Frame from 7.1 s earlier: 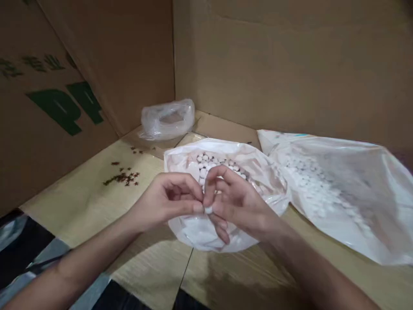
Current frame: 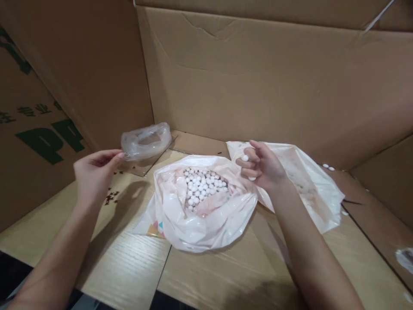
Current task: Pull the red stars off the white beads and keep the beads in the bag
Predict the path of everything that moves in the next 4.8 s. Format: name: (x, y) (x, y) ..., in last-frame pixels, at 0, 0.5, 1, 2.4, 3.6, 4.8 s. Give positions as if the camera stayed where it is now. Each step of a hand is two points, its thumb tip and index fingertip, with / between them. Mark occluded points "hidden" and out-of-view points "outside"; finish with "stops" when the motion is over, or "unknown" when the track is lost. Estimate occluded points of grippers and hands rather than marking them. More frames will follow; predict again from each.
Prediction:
white bead: (245, 158) (193, 190) (192, 196) (194, 198) (195, 193) (196, 190)
left hand: (127, 155)/(123, 152) (189, 187)/(187, 188) (185, 193)/(187, 193) (187, 199)/(192, 199) (117, 172)/(121, 170) (142, 189)/(139, 193)
right hand: (247, 141)/(260, 161) (197, 170)/(210, 195) (195, 177)/(207, 200) (194, 181)/(208, 200) (196, 173)/(212, 195) (196, 174)/(211, 193)

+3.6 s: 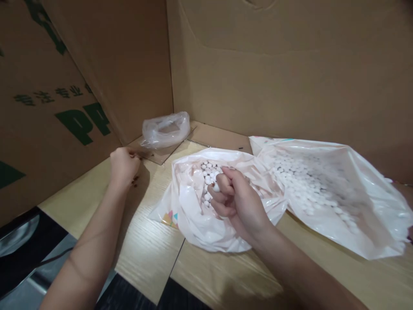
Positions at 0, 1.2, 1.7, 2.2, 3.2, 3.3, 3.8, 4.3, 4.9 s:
white bead: (217, 188) (217, 185) (217, 184) (219, 180) (229, 174) (228, 175) (226, 177) stops
white bead: hidden hidden (223, 211) (224, 206) (221, 198) (219, 198) stops
left hand: (137, 157)/(140, 156) (159, 175)/(156, 179) (158, 174)/(155, 177) unknown
right hand: (220, 166)/(236, 193) (219, 167)/(234, 190) (219, 166)/(233, 189) (222, 164)/(234, 186) (238, 162)/(240, 187) (237, 164)/(239, 189) (235, 166)/(238, 190) (237, 164)/(239, 189) (232, 164)/(237, 189)

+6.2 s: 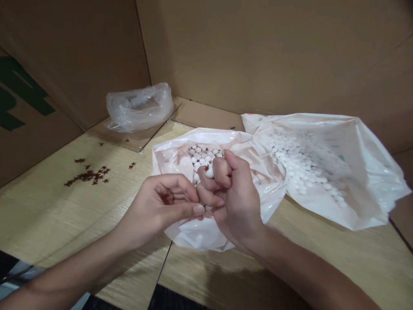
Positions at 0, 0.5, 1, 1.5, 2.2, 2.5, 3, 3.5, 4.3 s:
white bead: (210, 172) (210, 167) (201, 194) (202, 197) (200, 189) (206, 176) (214, 158) (212, 160) hidden
left hand: (207, 210)/(196, 206) (197, 207)/(184, 198) (194, 202)/(186, 198) (196, 206)/(205, 191) (194, 194)/(198, 185) (185, 178)/(194, 168) (104, 143)/(107, 138) (98, 155)/(105, 145) (117, 134)/(117, 132)
right hand: (220, 151)/(229, 185) (221, 142)/(230, 182) (183, 164)/(200, 193) (184, 167)/(201, 195) (189, 159)/(203, 187) (204, 145)/(220, 168) (211, 141)/(228, 162) (210, 142)/(228, 163) (207, 145)/(221, 163)

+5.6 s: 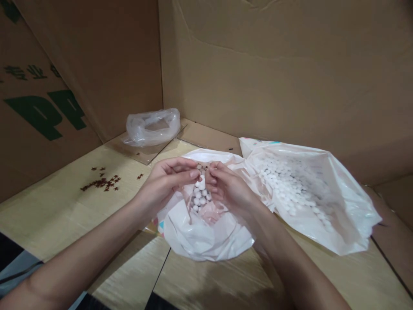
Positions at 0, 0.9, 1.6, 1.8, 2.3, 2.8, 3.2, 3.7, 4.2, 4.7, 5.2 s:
left hand: (201, 175)/(197, 166) (203, 181)/(199, 170) (203, 184)/(200, 172) (203, 185)/(201, 173) (203, 186)/(201, 175) (200, 185)/(200, 171) (201, 185)/(202, 174) (202, 186)/(202, 179) (203, 184)/(203, 177) (204, 185)/(202, 179) (184, 162)/(179, 156)
right hand: (207, 169)/(213, 171) (204, 169)/(208, 178) (204, 171)/(210, 180) (203, 173)/(211, 181) (200, 178)/(211, 185) (202, 175)/(209, 183) (203, 176)/(210, 182) (200, 180)/(209, 185) (203, 175)/(209, 183) (200, 178)/(209, 185) (211, 177)/(208, 178)

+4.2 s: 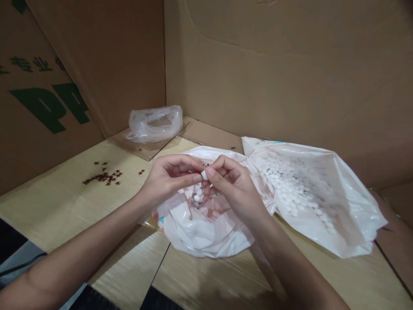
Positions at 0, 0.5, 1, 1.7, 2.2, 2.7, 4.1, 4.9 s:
left hand: (205, 179)/(205, 172) (205, 181)/(204, 175) (186, 158)/(181, 151) (141, 151)/(145, 154) (134, 154)/(139, 155) stops
right hand: (206, 170)/(211, 179) (203, 173)/(211, 181) (213, 173)/(209, 174) (291, 176)/(282, 169) (267, 171)/(278, 163) (262, 167)/(272, 162) unknown

